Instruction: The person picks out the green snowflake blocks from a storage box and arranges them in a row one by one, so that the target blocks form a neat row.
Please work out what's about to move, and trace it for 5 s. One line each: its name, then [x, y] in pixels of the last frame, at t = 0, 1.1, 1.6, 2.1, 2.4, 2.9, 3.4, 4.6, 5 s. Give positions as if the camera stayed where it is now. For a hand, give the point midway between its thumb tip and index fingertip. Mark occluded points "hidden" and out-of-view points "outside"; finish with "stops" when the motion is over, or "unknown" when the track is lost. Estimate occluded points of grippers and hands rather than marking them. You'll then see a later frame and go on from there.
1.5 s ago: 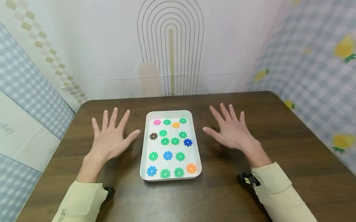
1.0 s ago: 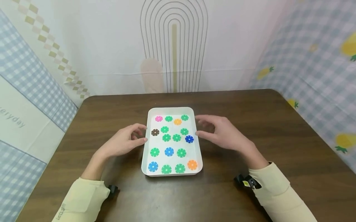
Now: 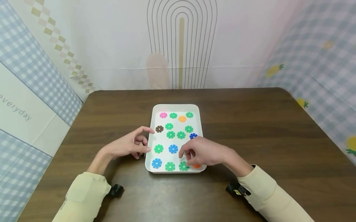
green snowflake block: [184, 166] [184, 166] [184, 166] [183, 164] [182, 165] [182, 162] [194, 132] [202, 131] [200, 132]
white plastic tray: [176, 138] [176, 138] [176, 138] [176, 138] [176, 138] [176, 138] [173, 139] [166, 141] [166, 140]
left hand: [153, 141] [152, 141] [152, 141] [152, 141] [153, 141] [153, 141] [151, 143] [144, 144] [144, 144]
right hand: [185, 162] [183, 166] [183, 166] [184, 167] [183, 167] [183, 162] [196, 133] [203, 131] [201, 132]

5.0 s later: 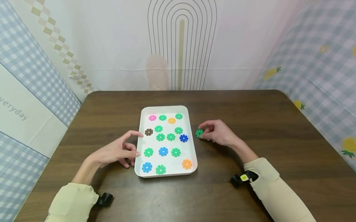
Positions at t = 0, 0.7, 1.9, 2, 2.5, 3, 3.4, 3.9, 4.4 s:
right hand: [200, 133] [200, 134] [181, 139] [176, 143] [163, 162] [162, 169] stops

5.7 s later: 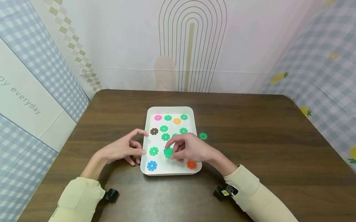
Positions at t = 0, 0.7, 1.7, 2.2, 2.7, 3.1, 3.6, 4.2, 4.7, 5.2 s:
green snowflake block: [169, 152] [183, 143] [213, 129] [214, 131] [214, 133] [213, 135] stops
right hand: [169, 154] [184, 144] [214, 129] [216, 131] [215, 134] stops

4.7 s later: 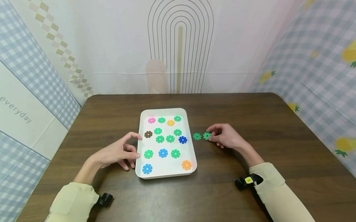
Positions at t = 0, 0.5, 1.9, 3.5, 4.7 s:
right hand: [209, 135] [209, 136] [194, 133] [178, 152] [176, 153]

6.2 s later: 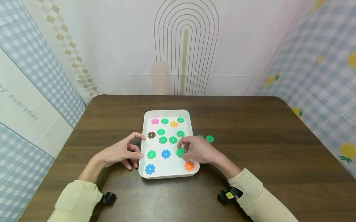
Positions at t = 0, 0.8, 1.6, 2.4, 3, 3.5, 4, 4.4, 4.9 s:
green snowflake block: [181, 152] [180, 151] [181, 148] [183, 144] [186, 140] [203, 135] [217, 133] [220, 133] [221, 134]
right hand: [182, 153] [181, 152] [182, 148] [184, 145] [189, 139] [206, 134] [219, 133] [222, 133] [223, 134]

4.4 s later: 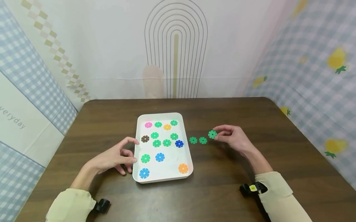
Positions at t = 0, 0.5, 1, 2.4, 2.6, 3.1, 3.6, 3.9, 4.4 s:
right hand: [215, 134] [216, 135] [215, 136] [216, 138] [216, 138] [216, 138] [210, 132] [186, 132] [159, 145]

